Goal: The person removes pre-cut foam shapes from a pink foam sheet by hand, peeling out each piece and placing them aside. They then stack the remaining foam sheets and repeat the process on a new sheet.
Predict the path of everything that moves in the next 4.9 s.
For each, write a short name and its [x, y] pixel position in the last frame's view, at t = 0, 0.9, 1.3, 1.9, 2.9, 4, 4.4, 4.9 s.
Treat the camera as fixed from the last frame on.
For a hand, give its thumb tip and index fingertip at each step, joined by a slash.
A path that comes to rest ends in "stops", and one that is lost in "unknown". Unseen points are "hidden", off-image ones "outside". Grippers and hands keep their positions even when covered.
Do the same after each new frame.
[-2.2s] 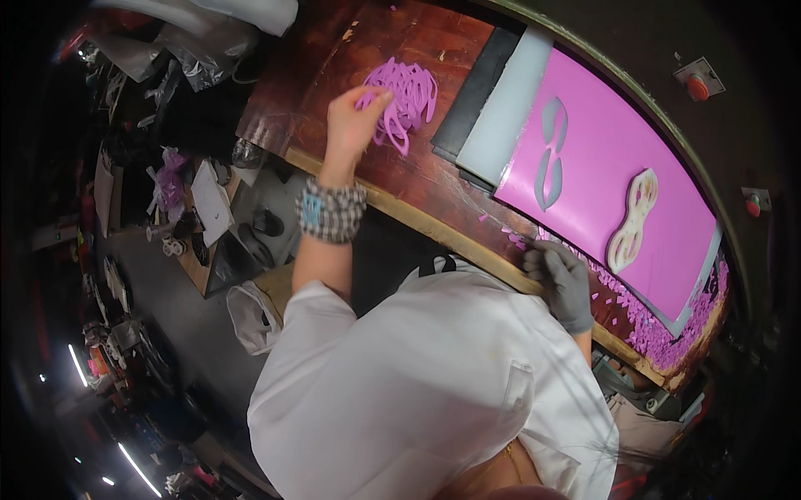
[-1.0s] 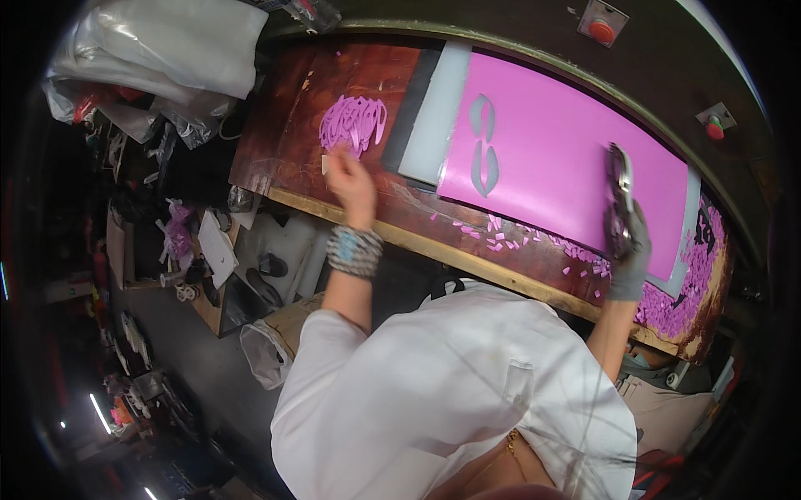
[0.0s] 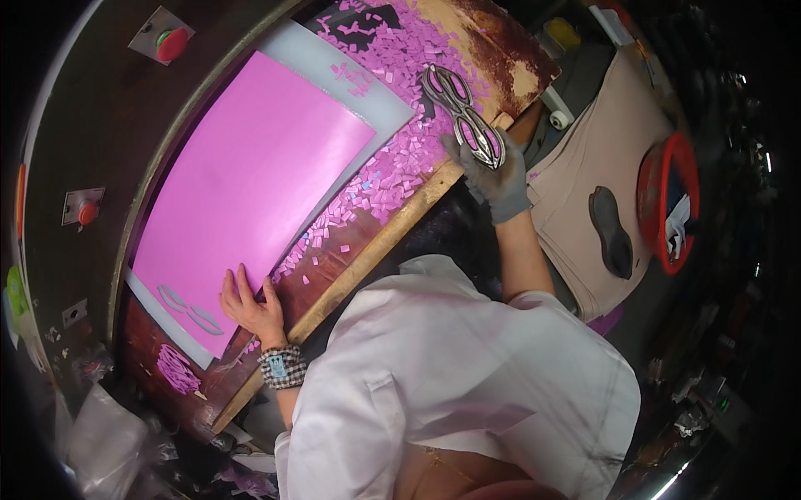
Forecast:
white metal cutting die: [462, 116] [457, 121] [462, 118] [481, 78] stops
pink foam sheet with cutout holes: [244, 194] [244, 194] [244, 194] [235, 189] [401, 40] [261, 225] [282, 189] [258, 195]
left hand: [264, 278]/[240, 265] [258, 280]/[239, 268] [258, 281]/[240, 269] [254, 290]/[236, 280] [196, 338]/[172, 335] [263, 384]/[278, 367] [223, 350]/[226, 333] [147, 318]/[158, 300]
right hand: [499, 125]/[463, 121] [495, 130]/[454, 123] [489, 126]/[470, 120] [331, 239]/[331, 237] [593, 123]/[584, 139] [281, 112]/[305, 87] [452, 145]/[472, 147] [426, 167]/[429, 172]

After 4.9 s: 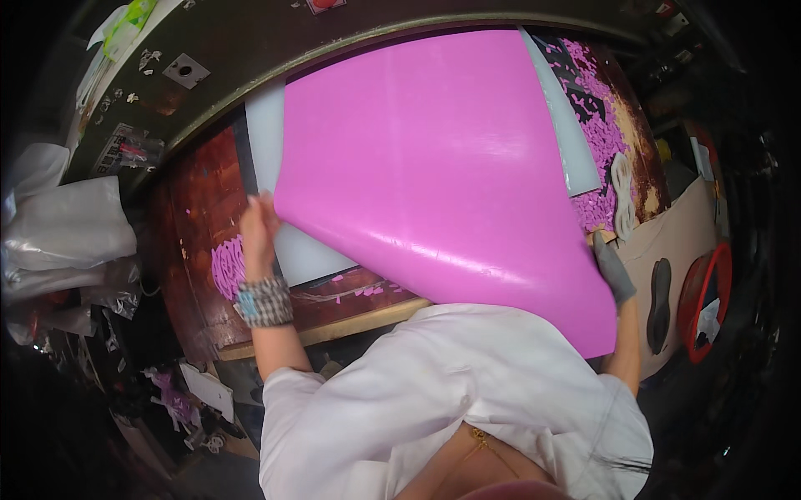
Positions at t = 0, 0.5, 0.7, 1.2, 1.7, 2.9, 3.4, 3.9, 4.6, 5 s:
white metal cutting die: [623, 196] [623, 196] [623, 196] [623, 196] [623, 196] [623, 196] [606, 190] [586, 209] [516, 133] [365, 162]
pink foam sheet with cutout holes: [432, 175] [453, 146] [447, 143] [446, 156] [457, 131] [496, 134] [441, 141] [446, 141] [426, 151] [396, 154]
left hand: [248, 199]/[267, 193] [295, 139]/[303, 145] [331, 202]/[331, 199] [307, 189]/[295, 195] [300, 191]/[284, 194] [292, 192]/[275, 194] [294, 189]/[277, 193] [297, 189]/[276, 192] [334, 215]/[321, 204] [353, 214]/[337, 200]
right hand: [591, 237]/[582, 242] [585, 118]/[582, 117] [584, 162]/[584, 169] [591, 136]/[576, 137] [546, 148]/[553, 132] [568, 176]/[570, 181] [607, 214]/[629, 198] [616, 230]/[602, 215] [524, 193]/[521, 165] [363, 211]/[362, 178]

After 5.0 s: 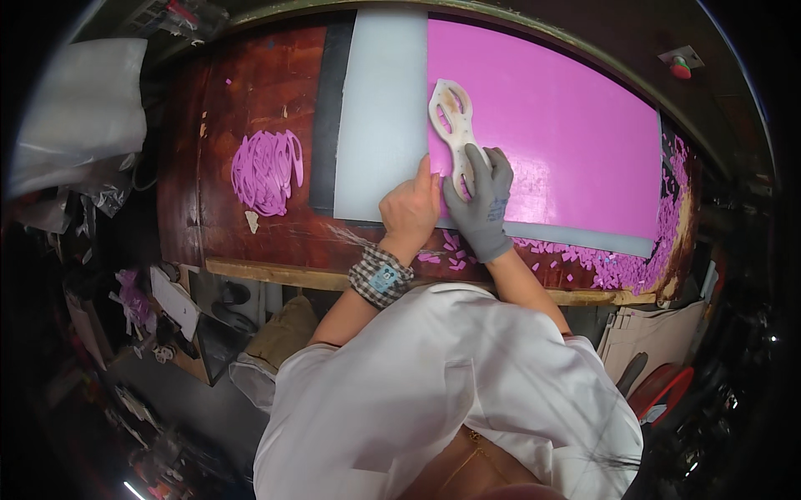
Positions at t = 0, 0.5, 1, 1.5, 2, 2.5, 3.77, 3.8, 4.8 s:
white metal cutting die: [457, 135] [453, 132] [428, 160] [428, 160] [428, 160] [452, 162] [518, 183] [518, 179] [523, 191]
pink foam sheet with cutout holes: [544, 135] [513, 185] stops
sliding wooden press table: [432, 244] [432, 244] [441, 239] [444, 223] [442, 243] [439, 285] stops
left hand: [435, 178]/[426, 156] [417, 163]/[413, 145] [395, 211]/[397, 201] [396, 202]/[395, 198] [396, 238]/[395, 235] [411, 207]/[415, 178] [425, 191]/[428, 190] [417, 178]/[421, 182] [429, 165]/[425, 173]
right hand: [451, 178]/[472, 144] [443, 169]/[476, 127] [645, 133]/[677, 141] [570, 188]/[597, 183] [525, 220]/[525, 214] [452, 189]/[471, 158] [500, 213]/[515, 190] [495, 212]/[508, 192] [443, 197]/[433, 212]

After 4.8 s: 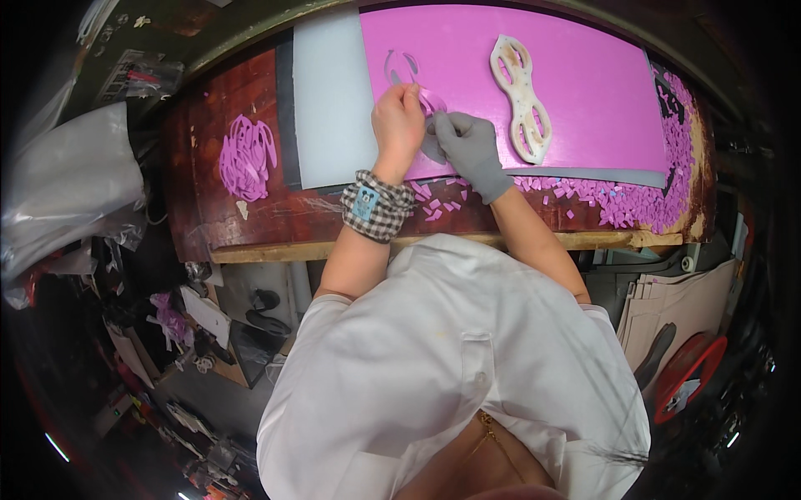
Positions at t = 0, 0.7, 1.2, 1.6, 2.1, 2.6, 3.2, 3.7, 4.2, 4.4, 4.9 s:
pink foam cutout pieces: [428, 102] [435, 102] [370, 81] [407, 71] [410, 79] [399, 117] [407, 160] [412, 126] [412, 166] [410, 166] [396, 207]
left hand: [414, 83]/[412, 92] [428, 77]/[418, 87] [358, 45]/[370, 57] [407, 60]/[391, 54] [416, 80]/[397, 84] [416, 117]/[413, 117] [438, 159]/[439, 165] [417, 142]/[415, 145] [413, 137]/[424, 150] [420, 150]/[429, 167] [410, 237]/[404, 248]
right hand: [436, 116]/[429, 134] [430, 126]/[438, 143] [432, 145]/[440, 156] [475, 120]/[460, 136] [429, 102]/[440, 75] [424, 113]/[424, 101] [426, 111]/[423, 101] [437, 137]/[438, 129] [447, 139]/[445, 119] [418, 121]/[409, 107] [412, 124]/[400, 112]

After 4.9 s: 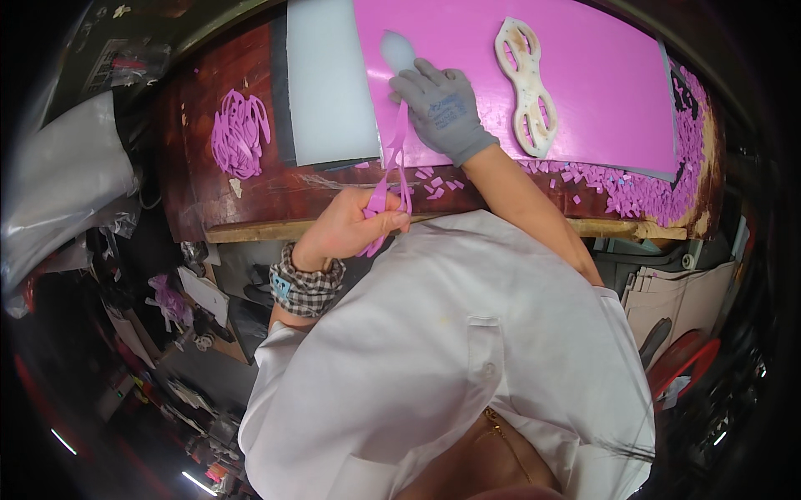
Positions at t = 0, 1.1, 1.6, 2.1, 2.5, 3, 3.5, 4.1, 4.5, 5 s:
white metal cutting die: [527, 87] [527, 87] [527, 87] [527, 87] [527, 87] [527, 87] [531, 69] [682, 198] [683, 206] [683, 206]
pink foam sheet with cutout holes: [516, 81] [516, 81] [516, 81] [516, 81] [516, 81] [516, 81] [516, 81] [516, 81] [536, 61] [534, 158]
pink foam cutout pieces: [390, 185] [365, 195] [365, 202] [336, 201] [237, 194] [207, 198] stops
left hand: [405, 217]/[398, 228] [329, 174]/[341, 157] [337, 174]/[363, 163] [297, 184]/[318, 167] [209, 192]/[212, 182] [270, 182]/[267, 174] [329, 176]/[328, 173] [470, 150]/[477, 124] [484, 117]/[481, 106] [387, 303]/[396, 268]
right hand: [410, 99]/[398, 86] [384, 168]/[383, 183] [403, 151]/[392, 142] [386, 217]/[397, 212] [487, 177]/[478, 181] [570, 136]/[588, 122] [519, 99]/[554, 66] [664, 198]/[681, 202] [608, 200]/[620, 191] [553, 246]/[541, 222]

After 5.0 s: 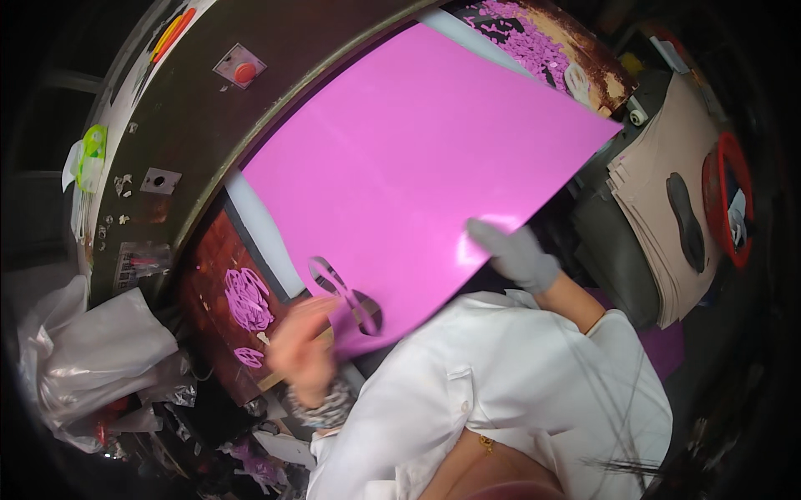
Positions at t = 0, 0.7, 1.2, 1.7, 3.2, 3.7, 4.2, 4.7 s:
pink foam sheet with cutout holes: [419, 187] [564, 321] [567, 442] outside [648, 378] stops
uncut pink foam sheet: hidden hidden [630, 304] [630, 304] [630, 304] [630, 303] [625, 296] [616, 284]
left hand: [344, 332]/[328, 302] [396, 291]/[390, 276] [540, 429]/[546, 423] [561, 467]/[560, 463] [605, 347]/[611, 350] [616, 337]/[614, 339] [620, 323]/[619, 326] [625, 314]/[625, 308]
right hand: [467, 227]/[458, 222] [689, 461]/[698, 453] outside outside [562, 395]/[556, 393] [569, 375]/[563, 373] [599, 338]/[593, 334] [597, 338]/[593, 335]

